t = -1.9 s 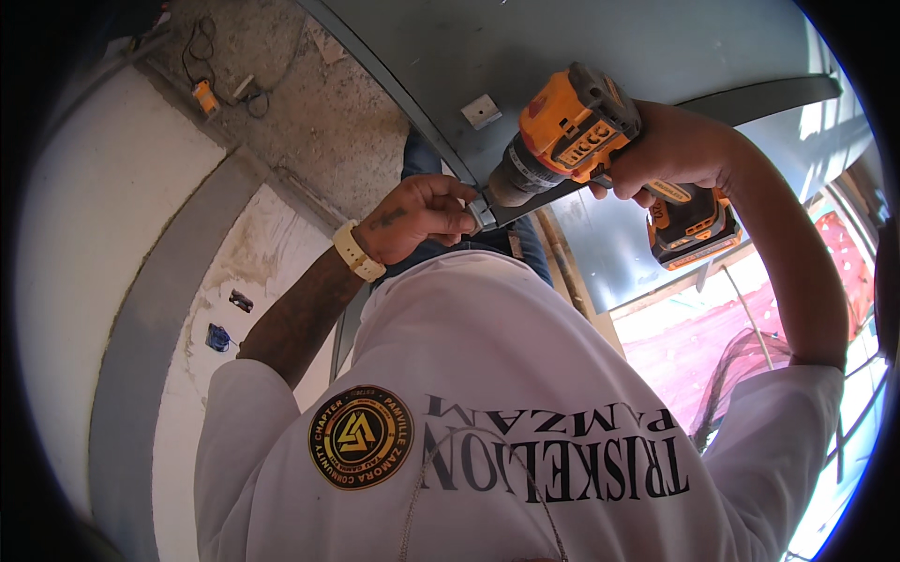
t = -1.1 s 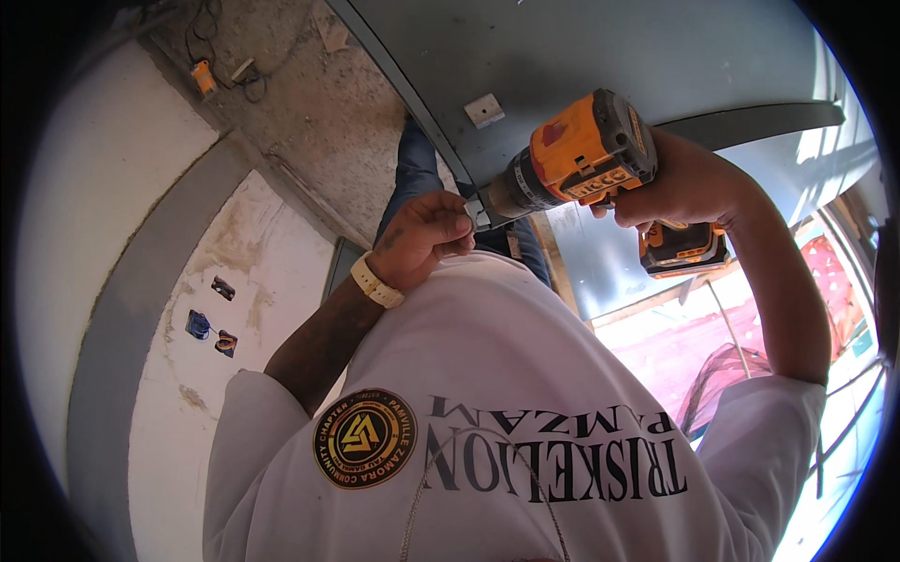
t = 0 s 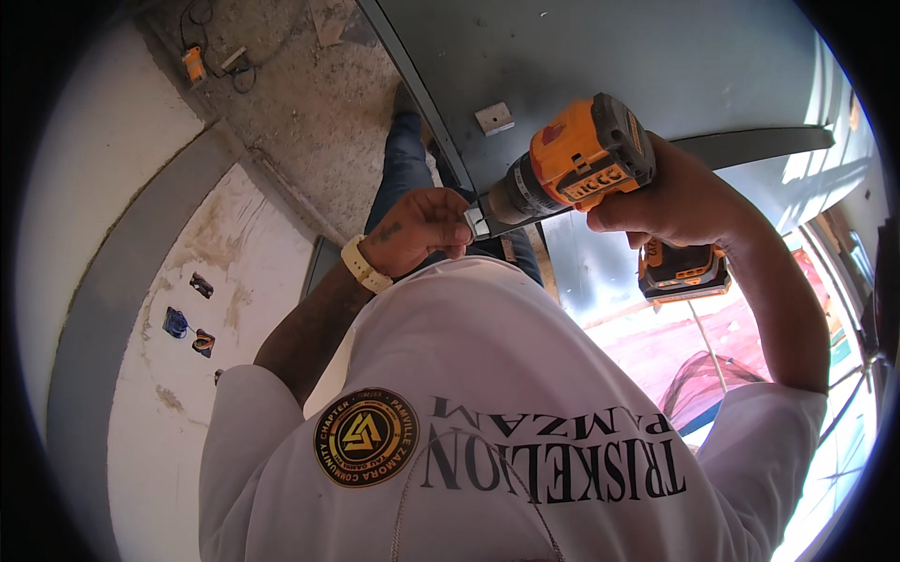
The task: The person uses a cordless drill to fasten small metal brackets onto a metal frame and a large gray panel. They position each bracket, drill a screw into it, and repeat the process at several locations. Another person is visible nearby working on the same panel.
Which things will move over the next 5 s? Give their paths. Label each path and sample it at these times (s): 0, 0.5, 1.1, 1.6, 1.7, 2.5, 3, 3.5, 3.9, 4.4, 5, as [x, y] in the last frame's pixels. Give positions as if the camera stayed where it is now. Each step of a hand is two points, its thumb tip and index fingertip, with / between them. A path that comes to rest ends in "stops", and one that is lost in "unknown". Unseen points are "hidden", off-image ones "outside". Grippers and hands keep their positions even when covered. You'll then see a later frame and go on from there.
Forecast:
orange and black cordless drill: [593, 163] [594, 175] [609, 173] [721, 273] [728, 286] [718, 289] [720, 282] [726, 199] stops
small silver metal bracket: [477, 222] [474, 219] [455, 221] [446, 218] [495, 249] [694, 278] [642, 196] [570, 202] [476, 156] [178, 223] [145, 164]
left hand: [464, 232]/[469, 217] [461, 227]/[467, 212] [451, 222]/[450, 210] [411, 234]/[410, 199] [456, 263]/[457, 217] [680, 286]/[692, 270] [620, 219]/[622, 177] [537, 215]/[529, 190] [397, 169]/[382, 141] [169, 223]/[170, 225] [125, 184]/[124, 163]
right hand: [594, 220]/[588, 182] [597, 231]/[591, 184] [597, 231]/[599, 185] [689, 284]/[693, 248] [704, 292]/[709, 260] [708, 290]/[708, 268] [706, 281]/[716, 262] [714, 203]/[748, 186] [645, 16]/outside outside unknown

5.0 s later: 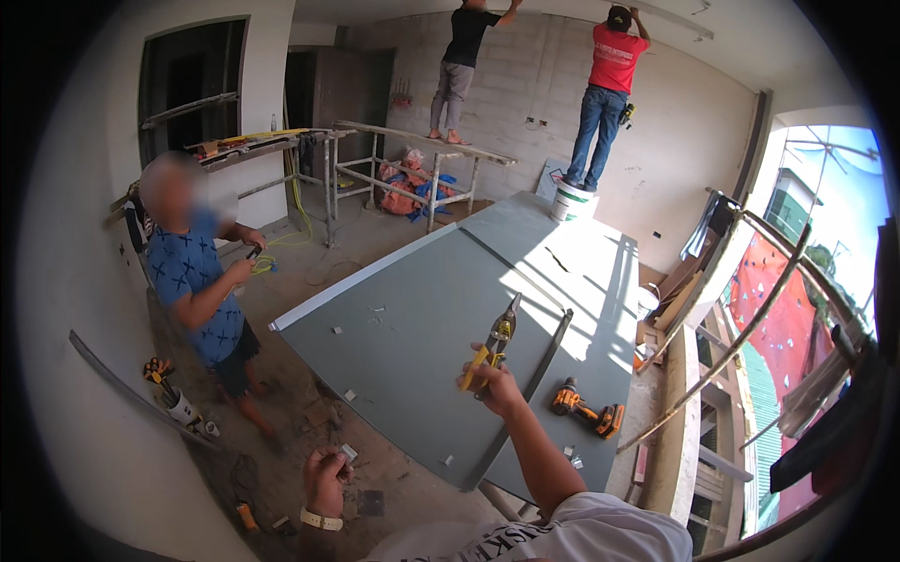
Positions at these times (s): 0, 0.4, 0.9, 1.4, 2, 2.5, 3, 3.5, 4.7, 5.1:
small silver metal bracket: [347, 454] [327, 397] [283, 388] [273, 403] [272, 406] [271, 412] [268, 420] [256, 441] [265, 484] [339, 452]
yellow and black tin snips: [495, 346] [459, 377] [339, 445] [327, 450] [328, 450] [325, 450] [322, 453] [305, 467] [371, 453] [487, 443]
left hand: [338, 457]/[336, 454] [310, 405]/[311, 395] [265, 397]/[263, 379] [257, 410]/[256, 393] [254, 413]/[252, 397] [253, 416]/[251, 402] [252, 423]/[250, 411] [244, 448]/[241, 438] [257, 490]/[253, 482] [328, 453]/[327, 448]
right hand: [477, 375]/[475, 354] [448, 391]/[434, 398] [362, 496]/[334, 458] [362, 503]/[327, 459] [360, 501]/[331, 451] [363, 495]/[331, 461] [364, 490]/[340, 471] [349, 501]/[328, 484] [389, 486]/[368, 471] [488, 452]/[477, 458]

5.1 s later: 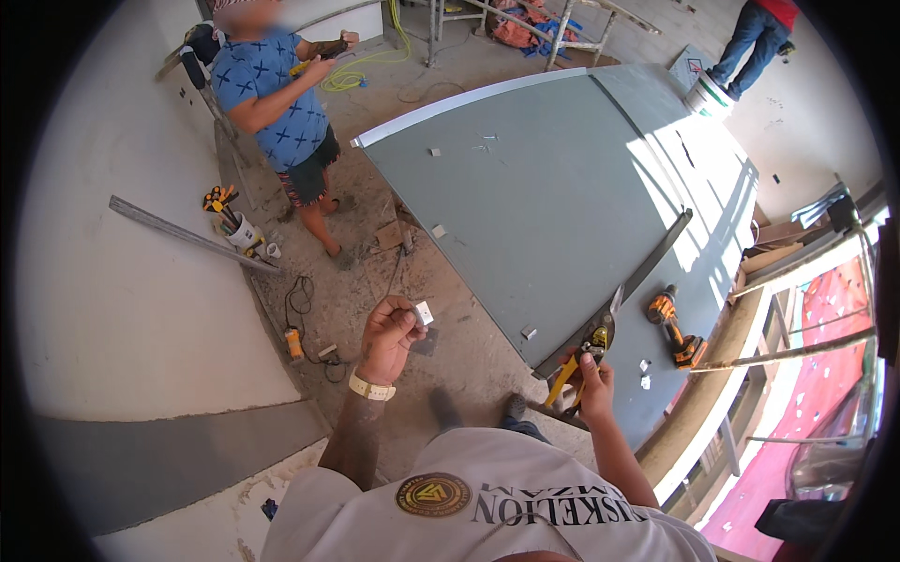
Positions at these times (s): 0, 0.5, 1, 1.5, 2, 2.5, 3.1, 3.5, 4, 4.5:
orange and black cordless drill: [668, 320] [668, 320] [668, 320] [668, 320] [665, 316] [711, 310] [611, 335] [604, 331] [594, 332] [580, 322]
small silver metal bracket: [422, 315] [522, 342] [562, 398] [557, 416] [517, 382] [532, 379] [536, 385] stops
yellow and black tin snips: [593, 346] [658, 346] [656, 281] [595, 244] stops
left hand: [408, 314]/[407, 307] [509, 342]/[510, 333] [552, 400]/[551, 394] [548, 421]/[543, 414] [509, 387]/[510, 381] [519, 384]/[523, 383] [527, 389]/[530, 387] stops
right hand: [588, 354]/[571, 353] [650, 347]/[638, 354] [640, 283]/[639, 285] [593, 247]/[602, 233] [664, 337]/[676, 308] [699, 317]/[702, 310] [617, 365]/[612, 358] [618, 360]/[605, 351] [613, 358]/[598, 349] [606, 347]/[591, 341]

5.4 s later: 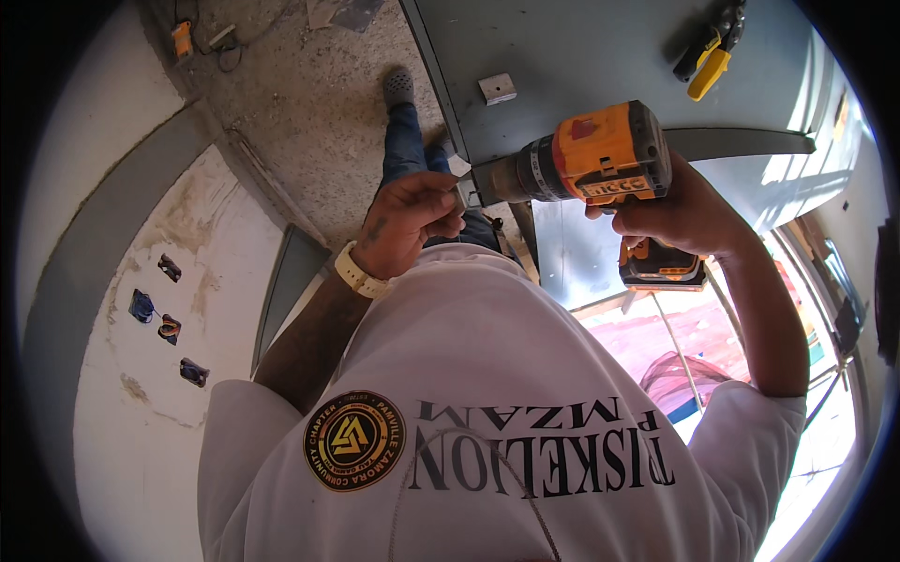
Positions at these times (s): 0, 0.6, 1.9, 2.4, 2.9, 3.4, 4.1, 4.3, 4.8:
orange and black cordless drill: [612, 163] [578, 137] [562, 132] [564, 133] [563, 134] stops
right hand: [623, 220]/[600, 175] [615, 188]/[598, 133] [611, 181]/[596, 126] [611, 184]/[593, 128] [607, 182]/[591, 124] [610, 183]/[588, 124] stops

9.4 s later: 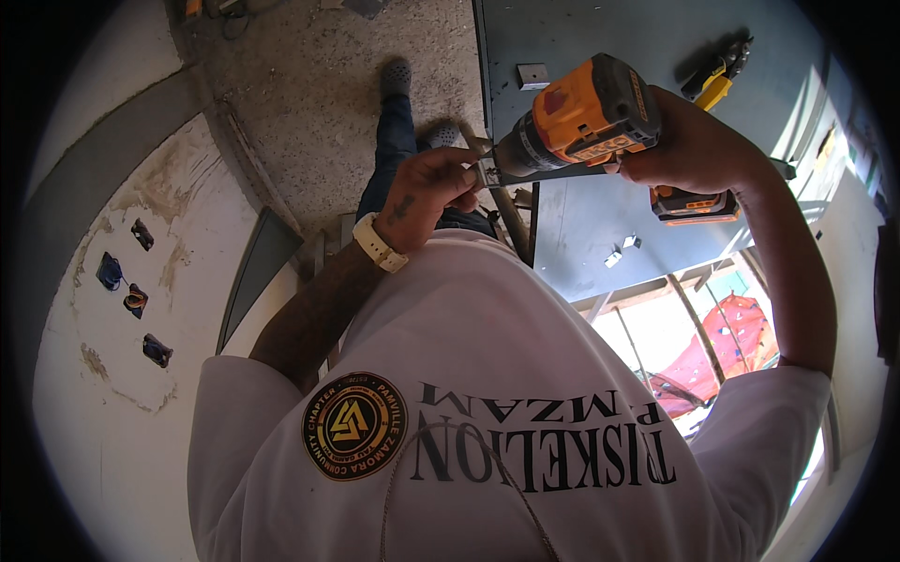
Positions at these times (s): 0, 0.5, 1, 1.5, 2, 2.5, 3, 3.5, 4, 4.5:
orange and black cordless drill: [598, 124] [596, 123] [596, 123] [597, 127] [598, 127] [598, 128] [597, 128] [582, 139] [580, 135] [593, 134]
left hand: [470, 175]/[480, 158] [469, 174]/[480, 158] [470, 174]/[480, 158] [469, 174]/[480, 157] [469, 174]/[479, 158] [469, 174]/[480, 158] [469, 175]/[480, 158] [469, 179]/[479, 159] [401, 162]/[408, 165] [474, 169]/[475, 173]
right hand: [627, 169]/[603, 112] [627, 170]/[598, 117] [623, 170]/[599, 114] [621, 174]/[601, 117] [622, 174]/[601, 119] [622, 176]/[601, 118] [621, 175]/[602, 118] [612, 183]/[590, 137] [615, 184]/[597, 136] [592, 189]/[595, 143]

